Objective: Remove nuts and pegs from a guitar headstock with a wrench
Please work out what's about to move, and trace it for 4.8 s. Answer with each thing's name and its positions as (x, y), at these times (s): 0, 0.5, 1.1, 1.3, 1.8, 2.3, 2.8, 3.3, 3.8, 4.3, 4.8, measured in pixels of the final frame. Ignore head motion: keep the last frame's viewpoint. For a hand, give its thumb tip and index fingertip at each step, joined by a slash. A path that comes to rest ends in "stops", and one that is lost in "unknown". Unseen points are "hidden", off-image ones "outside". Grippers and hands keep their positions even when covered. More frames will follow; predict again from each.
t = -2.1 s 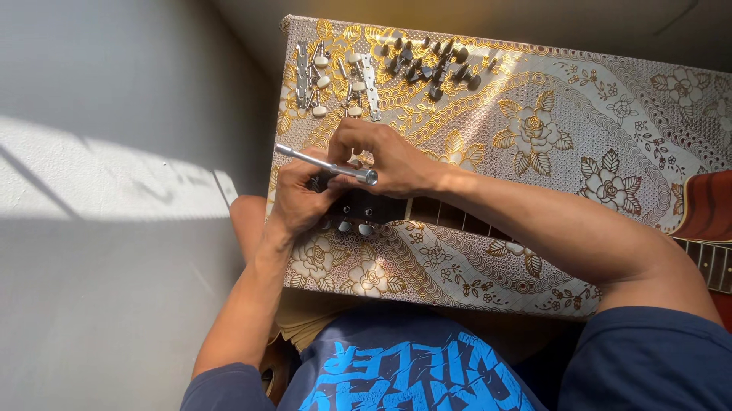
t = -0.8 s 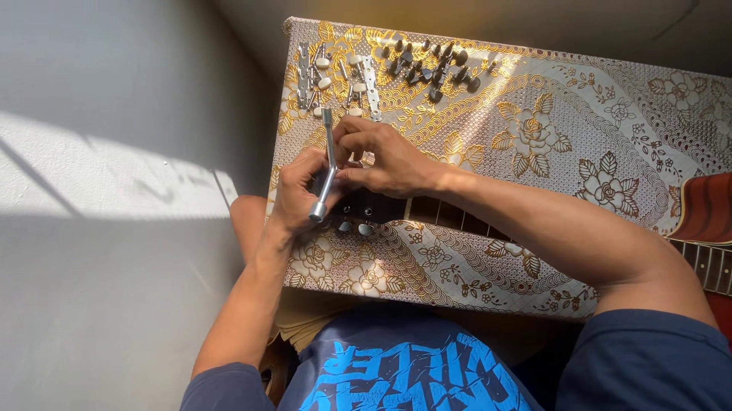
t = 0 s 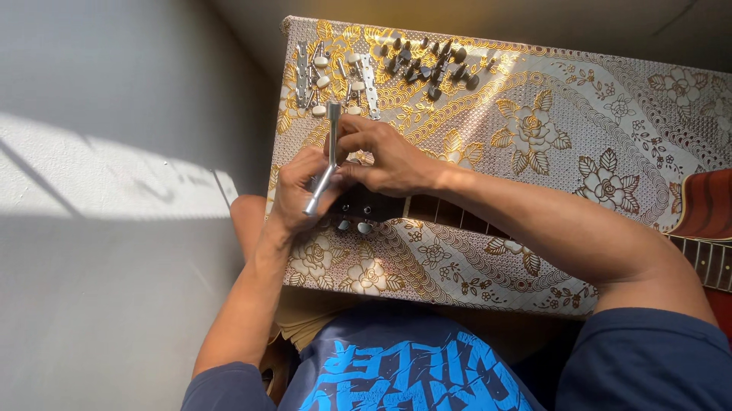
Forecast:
silver Y-shaped socket wrench: (332, 166) (331, 166) (334, 168) (331, 166) (331, 167) (330, 169) (331, 167) (331, 165) (329, 168) (339, 128) (363, 107)
right hand: (334, 174)/(338, 172) (329, 171)/(337, 169) (331, 176)/(339, 170) (331, 178)/(337, 173) (331, 176)/(335, 173) (329, 177)/(339, 168) (328, 180)/(336, 173) (328, 181)/(336, 166) (331, 176)/(339, 172) (337, 143)/(337, 137) (360, 109)/(370, 119)

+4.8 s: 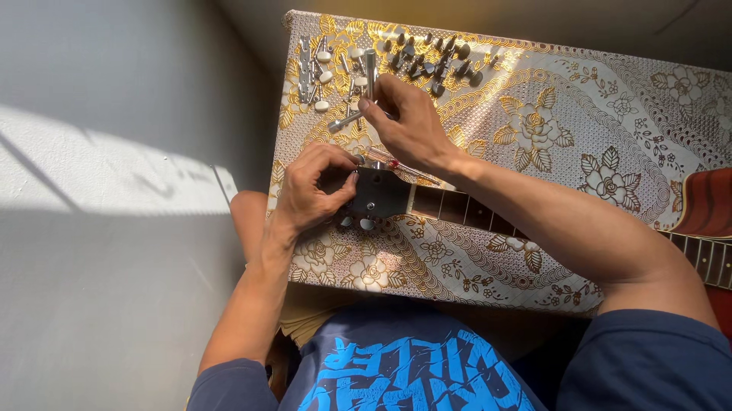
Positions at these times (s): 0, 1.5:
silver Y-shaped socket wrench: (367, 103) (344, 138)
left hand: (358, 174)/(351, 171) (331, 149)/(334, 145)
right hand: (364, 104)/(373, 114) (343, 161)/(342, 154)

